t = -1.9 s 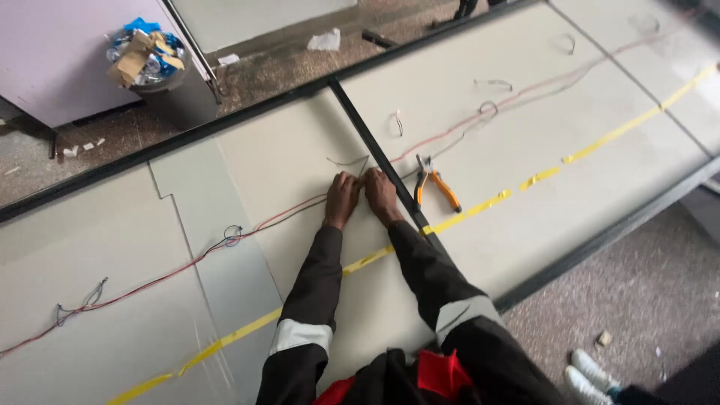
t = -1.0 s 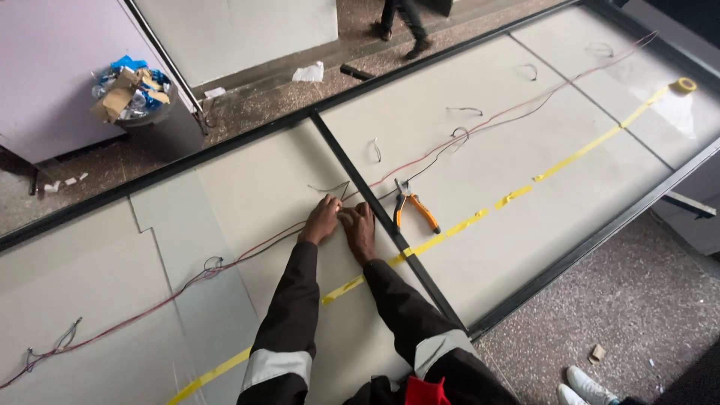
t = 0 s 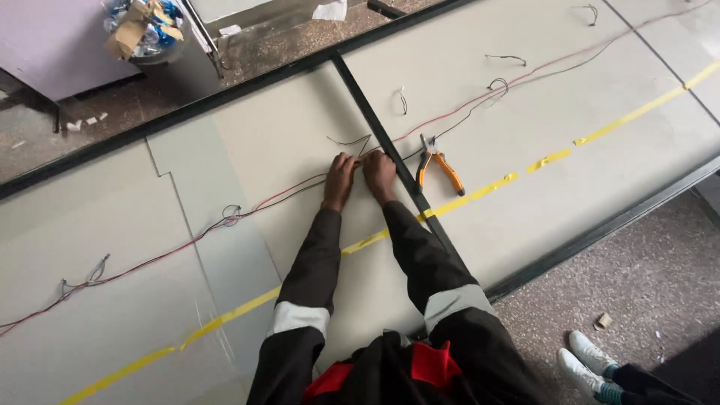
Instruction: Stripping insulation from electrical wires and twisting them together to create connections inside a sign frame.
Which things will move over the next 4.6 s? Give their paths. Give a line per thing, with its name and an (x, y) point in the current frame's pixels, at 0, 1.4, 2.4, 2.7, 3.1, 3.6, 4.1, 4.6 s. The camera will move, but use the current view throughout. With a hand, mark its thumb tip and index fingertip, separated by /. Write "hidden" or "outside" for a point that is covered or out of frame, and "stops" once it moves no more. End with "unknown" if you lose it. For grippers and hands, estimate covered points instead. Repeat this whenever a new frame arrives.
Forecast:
right hand: (366, 156)/(368, 159) (361, 161)/(362, 163) (356, 174)/(358, 172) (356, 167)/(357, 169) (362, 158)/(363, 161) (367, 164)/(362, 157) (356, 177)/(347, 176) (360, 167)/(362, 171)

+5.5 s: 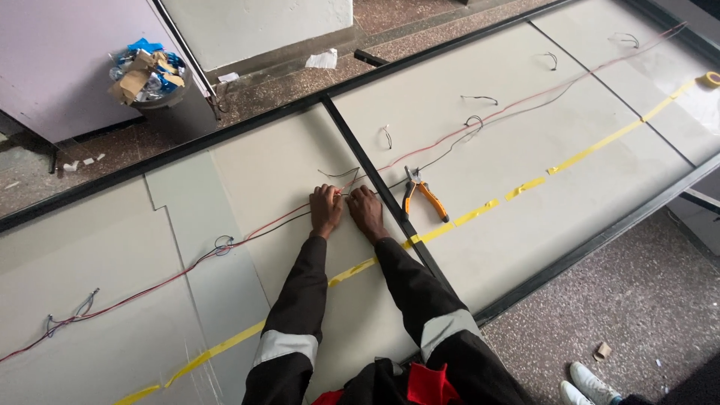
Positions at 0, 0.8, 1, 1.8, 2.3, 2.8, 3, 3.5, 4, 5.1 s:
long red and black wire pair: (344, 194) (338, 187) (343, 186) (340, 179) (350, 178) (351, 172) (352, 174) (352, 174) (356, 168) (360, 176)
short connector wire lead: (342, 174) (337, 184) (349, 176) (341, 174) (351, 174) (351, 169) (352, 170) (350, 170) (356, 161) hidden
left hand: (339, 195)/(339, 195) (334, 179)/(335, 182) (340, 183)/(340, 186) (342, 164)/(346, 166) (345, 168)/(349, 171) (348, 163)/(350, 168) (352, 166)/(350, 169) (349, 170)/(345, 168) (351, 168)/(354, 167) (359, 168)/(360, 168)
right hand: (347, 197)/(351, 199) (343, 180)/(346, 178) (352, 179)/(354, 180) (340, 166)/(341, 162) (355, 163)/(353, 165) (352, 162)/(353, 160) (351, 163)/(352, 160) (347, 162)/(350, 161) (354, 157)/(352, 152) (358, 163)/(360, 165)

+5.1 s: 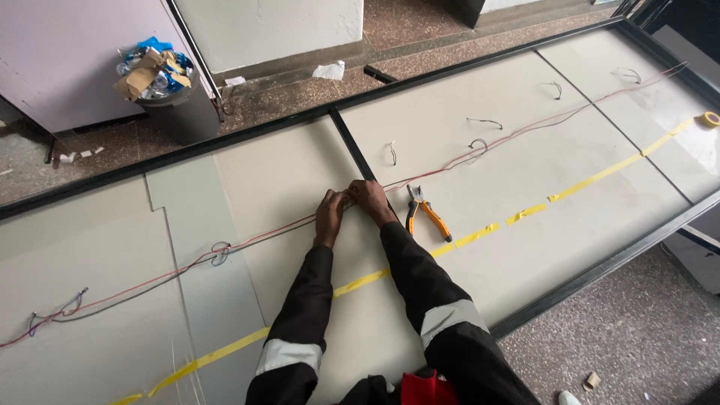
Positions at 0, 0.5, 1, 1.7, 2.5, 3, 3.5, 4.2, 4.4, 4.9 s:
short connector wire lead: hidden hidden (340, 197) (345, 198) (347, 196) (349, 195) (354, 186) (354, 187) (354, 187) hidden
right hand: (347, 189)/(349, 190) (341, 197)/(345, 192) (345, 184)/(347, 186) (349, 189)/(348, 188) (347, 186)/(349, 188) (349, 184)/(349, 183) (359, 183)/(363, 179) (351, 192)/(351, 192) (352, 189)/(351, 189) (343, 196)/(343, 192)

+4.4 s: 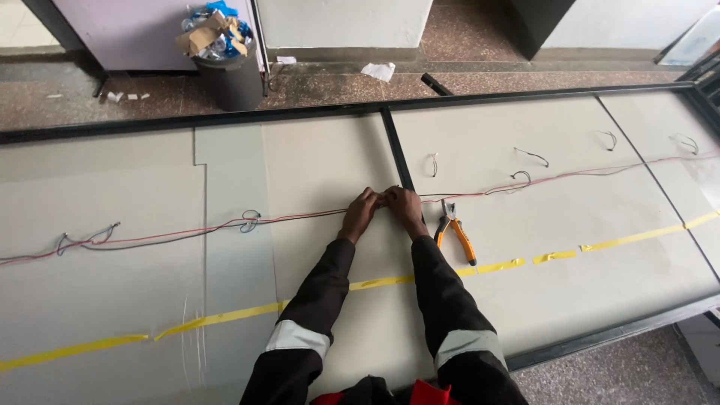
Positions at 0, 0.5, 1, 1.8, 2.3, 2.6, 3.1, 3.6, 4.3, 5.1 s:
orange-handled pliers: (452, 227) (452, 227) (452, 227) (452, 227) (452, 227) (452, 227) (452, 227) (457, 221) (490, 210) (487, 217)
long red and black wire pair: (381, 202) (376, 200) (378, 204) (374, 203) (373, 207) (376, 204) (368, 204) (386, 197) (394, 175) (392, 177)
left hand: (381, 201)/(383, 198) (379, 195)/(379, 197) (376, 200)/(376, 200) (371, 204)/(378, 197) (372, 202)/(376, 197) (377, 204)/(378, 200) (368, 205)/(365, 197) (362, 211)/(361, 204) (429, 172)/(428, 171) (420, 171)/(422, 174)
right hand: (387, 193)/(386, 192) (378, 197)/(379, 193) (382, 195)/(379, 195) (377, 199)/(377, 201) (372, 205)/(380, 207) (377, 202)/(384, 207) (379, 198)/(379, 203) (426, 222)/(446, 224) (494, 215)/(480, 219) (493, 234)/(493, 239)

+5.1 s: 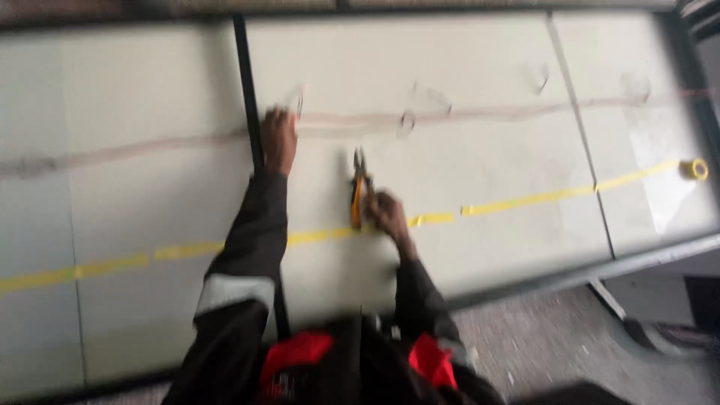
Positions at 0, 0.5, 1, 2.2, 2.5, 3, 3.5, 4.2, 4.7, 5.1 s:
orange-handled pliers: (361, 186) (362, 184) (361, 190) (316, 170) (316, 159) (327, 146) (323, 139) (329, 140) (332, 144) (339, 143)
long red and black wire pair: (253, 132) (249, 140) (251, 146) (258, 141) (264, 140) (266, 139) (255, 133) (254, 142) (262, 146) (268, 144)
left hand: (293, 123)/(294, 127) (297, 135)/(297, 138) (297, 140)/(295, 138) (304, 120)/(302, 122) (314, 124)/(305, 123) (309, 113)/(303, 116) (266, 122)/(284, 114) (273, 132)/(284, 134) (288, 137)/(291, 143) (285, 136)/(290, 138)
right hand: (368, 206)/(370, 209) (377, 192)/(385, 196) (359, 204)/(375, 207) (312, 176)/(316, 165) (311, 163)/(317, 155) (322, 149)/(333, 147) (324, 149)/(336, 142) (326, 143)/(336, 137) (328, 143)/(340, 141) (331, 144)/(344, 141)

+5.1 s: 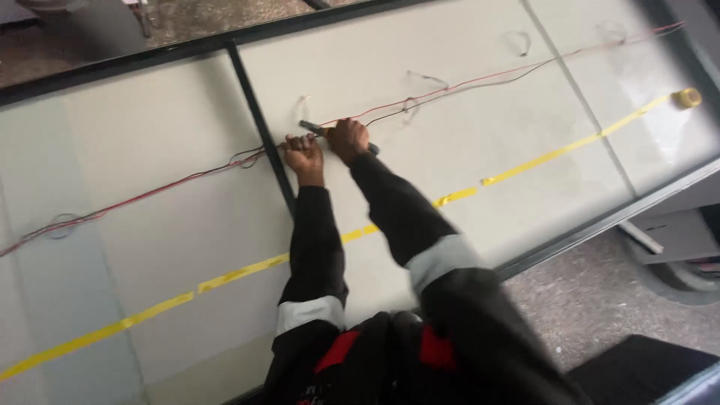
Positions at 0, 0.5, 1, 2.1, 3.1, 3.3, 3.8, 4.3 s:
orange-handled pliers: (334, 135) (320, 131) (316, 130) (335, 162) (320, 139) (319, 138) (316, 137) (322, 135)
left hand: (279, 139)/(285, 140) (273, 138)/(284, 131) (278, 133)/(287, 137) (300, 139)/(294, 130) (308, 133)/(298, 121) (310, 136)/(305, 128) (278, 131)/(288, 124) (277, 133)/(286, 138)
right hand: (325, 139)/(338, 133) (321, 138)/(332, 136) (319, 142)/(324, 138) (325, 163)/(336, 168) (318, 148)/(327, 146) (317, 145)/(325, 144) (317, 144)/(321, 146) (322, 138)/(327, 143)

